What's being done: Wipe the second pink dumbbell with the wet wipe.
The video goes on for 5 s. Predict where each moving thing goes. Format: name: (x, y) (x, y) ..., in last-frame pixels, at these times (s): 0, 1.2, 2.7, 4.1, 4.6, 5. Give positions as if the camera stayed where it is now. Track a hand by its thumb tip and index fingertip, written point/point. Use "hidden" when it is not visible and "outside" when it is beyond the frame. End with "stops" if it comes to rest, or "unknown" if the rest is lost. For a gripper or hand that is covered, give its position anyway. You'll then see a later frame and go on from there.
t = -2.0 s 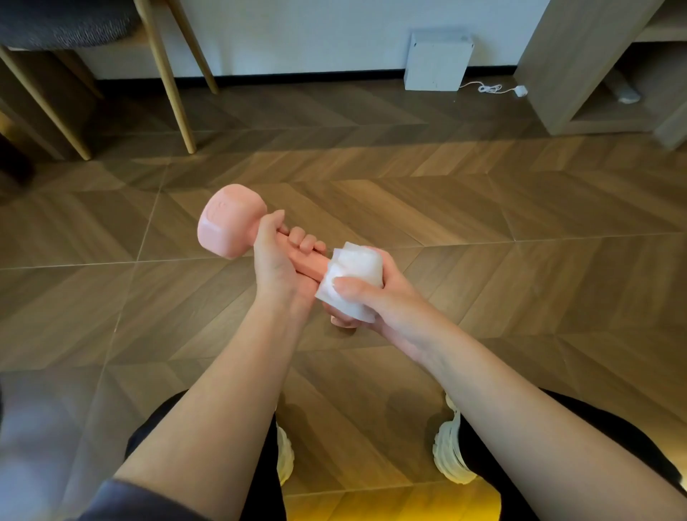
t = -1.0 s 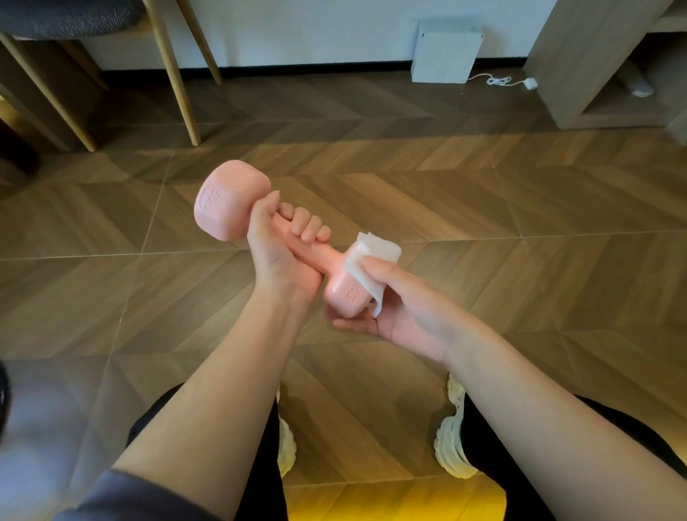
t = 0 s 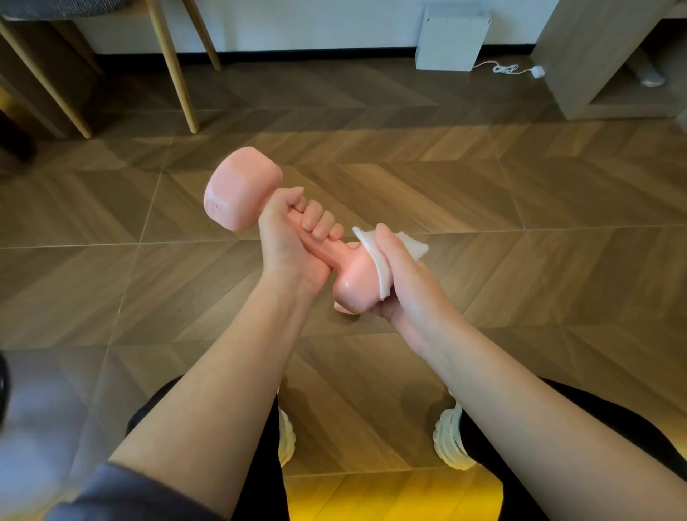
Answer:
pink dumbbell: (306, 235) (322, 251) (336, 259) (344, 253) (338, 250) (334, 255)
white wet wipe: (381, 257) (385, 290) (380, 290) (372, 284) (382, 279) (376, 283)
left hand: (307, 196)/(296, 214) (336, 204)/(320, 225) (353, 210)/(336, 237) (366, 212)/(351, 236) (353, 209)/(342, 232) (354, 211)/(334, 231)
right hand: (369, 230)/(351, 245) (354, 279)/(344, 285) (376, 294)/(357, 287) (364, 288)/(357, 283) (373, 286)/(357, 277) (370, 278)/(351, 280)

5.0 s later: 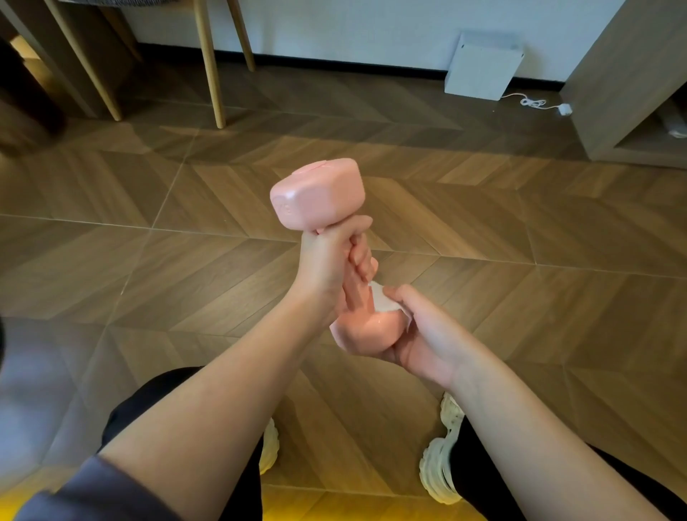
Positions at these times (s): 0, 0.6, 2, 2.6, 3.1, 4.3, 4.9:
white wet wipe: (384, 301) (377, 298) (371, 304) (379, 290) (376, 296) (368, 294) (366, 296)
left hand: (373, 226)/(350, 244) (354, 221)/(335, 237) (297, 183)/(367, 225) (302, 175)/(364, 220) (298, 182)/(371, 220) (373, 216)/(360, 231) (375, 218)/(361, 236)
right hand: (379, 295)/(359, 294) (368, 343)/(366, 300) (348, 358)/(372, 316) (351, 352)/(371, 301) (345, 358)/(370, 306) (356, 352)/(370, 304) (354, 347)/(367, 305)

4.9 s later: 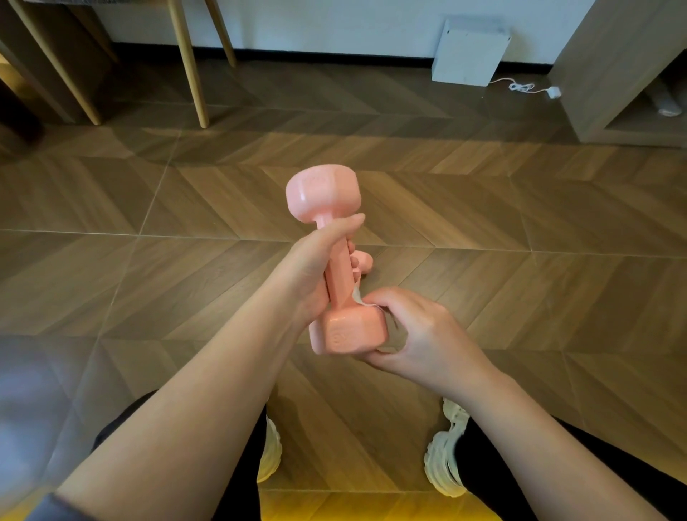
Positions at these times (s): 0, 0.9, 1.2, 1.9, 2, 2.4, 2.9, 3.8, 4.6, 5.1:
pink dumbbell: (337, 264) (345, 292) (327, 284) (266, 284) (264, 285) (274, 259) (333, 316) (337, 295) (344, 303) (349, 301)
white wet wipe: (360, 298) (328, 354) (320, 369) (300, 371) (301, 370) (351, 299) (437, 269) (431, 267) (419, 253) (424, 249)
left hand: (365, 216)/(351, 236) (395, 245)/(385, 271) (377, 248)/(358, 268) (301, 272)/(283, 276) (300, 271)/(281, 275) (325, 244)/(304, 248) (401, 278)/(366, 290) (420, 301)/(380, 288) (429, 316)/(387, 299) (430, 317)/(391, 297)
right hand: (350, 352)/(362, 308) (368, 319)/(357, 303) (357, 333)/(349, 325) (313, 364)/(318, 351) (313, 362)/(316, 358) (356, 303)/(352, 295) (440, 260)/(447, 277) (442, 259)/(406, 244) (436, 246)/(397, 240) (449, 246)/(405, 238)

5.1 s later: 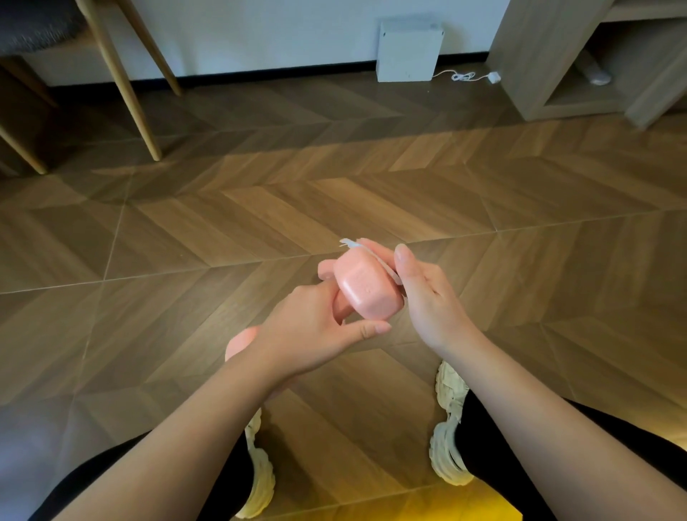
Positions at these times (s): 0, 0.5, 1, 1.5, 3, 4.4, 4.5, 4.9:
pink dumbbell: (309, 318) (302, 315) (301, 304) (281, 270) (255, 257) (269, 258) stops
white wet wipe: (371, 256) (390, 279) (390, 297) (379, 284) (312, 298) (329, 283) (332, 282) (330, 293)
left hand: (387, 321)/(352, 306) (379, 307)/(342, 299) (363, 333)/(332, 286) (292, 234)/(299, 250) (254, 213)/(254, 245) (268, 217)/(261, 240) (264, 219)/(257, 240) (265, 216)/(255, 240)
right hand: (395, 249)/(356, 246) (391, 262)/(356, 258) (351, 305)/(342, 282) (340, 284)/(334, 257) (298, 285)/(316, 260) (320, 249)/(316, 257) (328, 251)/(315, 260) (316, 282)/(305, 270)

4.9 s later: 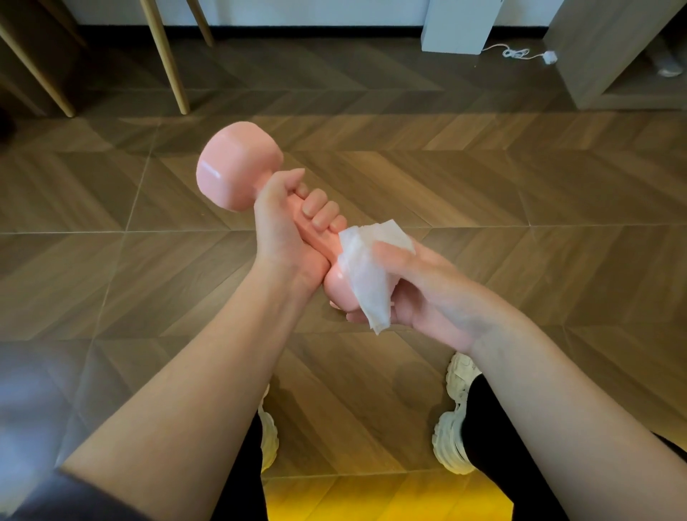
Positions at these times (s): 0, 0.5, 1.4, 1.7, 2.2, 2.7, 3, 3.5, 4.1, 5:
white wet wipe: (372, 267) (394, 262) (383, 260) (392, 259) (390, 260) (400, 259) (384, 257) (371, 261) (376, 269) (378, 254)
left hand: (307, 178)/(295, 202) (305, 173)/(295, 198) (302, 167)/(295, 194) (300, 165)/(296, 190) (288, 171)/(286, 198) (293, 159)/(292, 190) (302, 160)/(302, 188) (292, 182)/(284, 206) (308, 184)/(299, 207) (314, 178)/(306, 202)
right hand: (360, 254)/(343, 240) (361, 259)/(344, 242) (357, 247)/(342, 235) (365, 247)/(351, 229) (363, 243)/(346, 234) (379, 228)/(357, 222) (369, 231)/(358, 228) (350, 242)/(352, 221) (350, 246)/(359, 230) (357, 245)/(356, 233)

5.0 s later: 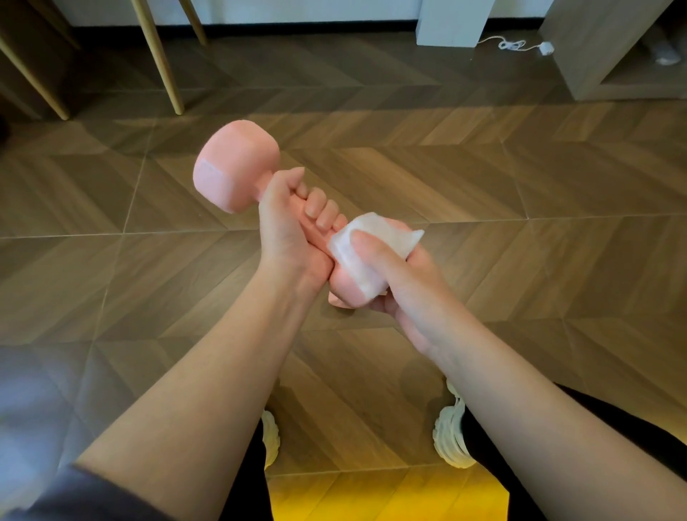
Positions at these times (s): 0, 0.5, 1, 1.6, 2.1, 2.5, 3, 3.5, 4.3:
pink dumbbell: (302, 219) (309, 217) (293, 225) (291, 219) (293, 225) (295, 229) (294, 231) (301, 229) (287, 220)
white wet wipe: (371, 250) (383, 246) (369, 260) (378, 248) (372, 252) (376, 251) (382, 259) (397, 257) (385, 246)
left hand: (307, 175)/(298, 200) (310, 165)/(305, 193) (298, 181)/(287, 204) (290, 171)/(284, 196) (297, 186)/(286, 206) (303, 193)/(290, 209) (302, 197)/(289, 212) (311, 191)/(300, 215) (292, 178)/(282, 199)
right hand: (349, 242)/(350, 230) (360, 240)/(345, 238) (344, 265)/(341, 227) (358, 235)/(330, 240) (348, 245)/(338, 234) (352, 244)/(337, 244) (352, 255)/(334, 248) (365, 252)/(343, 245) (362, 233)/(348, 234)

